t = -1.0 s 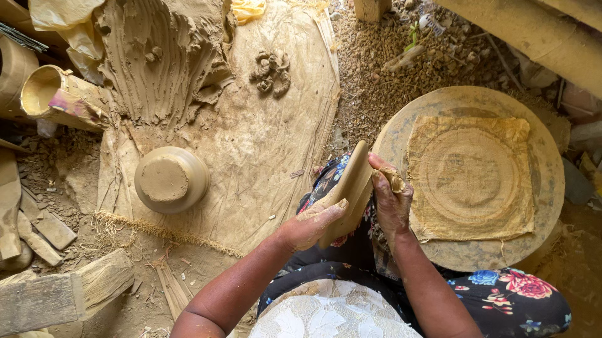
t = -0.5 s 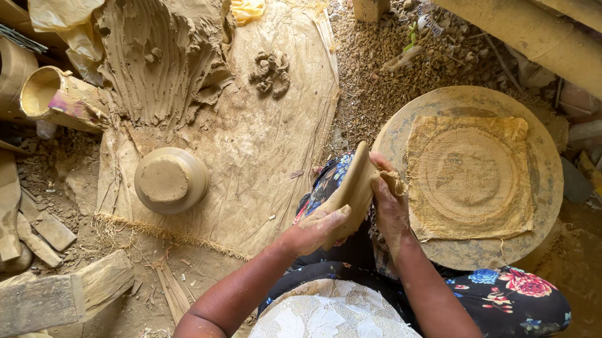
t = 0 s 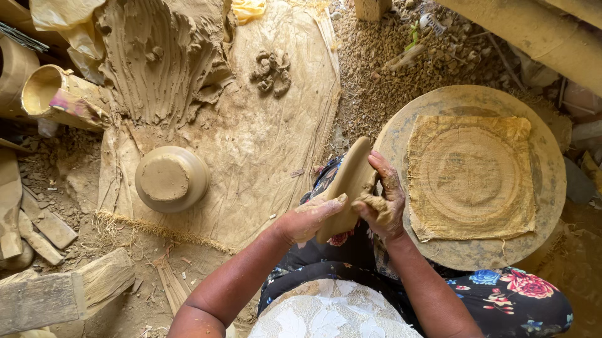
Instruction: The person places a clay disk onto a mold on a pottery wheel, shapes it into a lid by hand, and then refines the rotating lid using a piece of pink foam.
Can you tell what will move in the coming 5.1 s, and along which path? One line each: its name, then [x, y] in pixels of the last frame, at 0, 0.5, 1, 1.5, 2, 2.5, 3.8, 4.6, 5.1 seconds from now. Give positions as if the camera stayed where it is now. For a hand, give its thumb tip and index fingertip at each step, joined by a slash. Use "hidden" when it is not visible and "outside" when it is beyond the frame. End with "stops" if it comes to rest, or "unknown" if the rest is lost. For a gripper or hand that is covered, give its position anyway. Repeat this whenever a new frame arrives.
ragged strip of excess clay: [375, 202] [385, 181] [390, 178] [394, 180] [391, 179] [389, 175] [395, 167] [401, 183] [407, 176]
left hand: [342, 200]/[356, 198] [341, 197]/[357, 207] [337, 197]/[355, 197] [350, 199]/[361, 213] [340, 197]/[356, 202] [339, 193]/[357, 205] [353, 203]/[369, 196] [347, 204]/[358, 216] [349, 210]/[363, 195]
right hand: [355, 200]/[370, 159] [351, 219]/[367, 162] [365, 187]/[377, 164] [370, 191]/[417, 143] [422, 180]/[425, 168] [492, 89]/[447, 112] [357, 196]/[371, 152] [372, 181]/[368, 170] [371, 177]/[375, 155]

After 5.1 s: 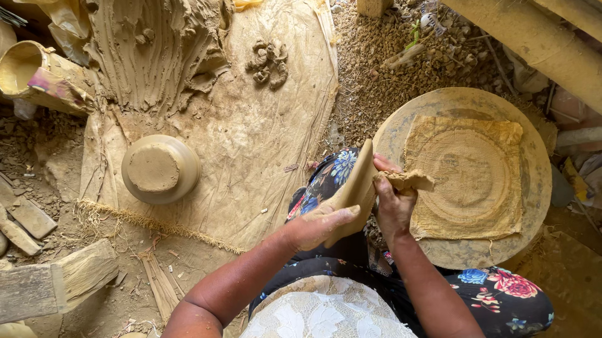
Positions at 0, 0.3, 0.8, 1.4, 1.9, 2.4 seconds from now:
ragged strip of excess clay: [409, 180] [406, 188] [414, 192] [402, 186] [393, 197] [429, 146]
left hand: [351, 211]/[364, 196] [353, 218]/[361, 179] [348, 214]/[359, 193] [353, 212]/[365, 201] [345, 214]/[355, 194] [336, 236]/[347, 205]
right hand: [375, 179]/[377, 157] [373, 198]/[378, 163] [378, 185]/[378, 168] [370, 191]/[384, 164] [357, 205]/[372, 163] [399, 141]/[395, 127]

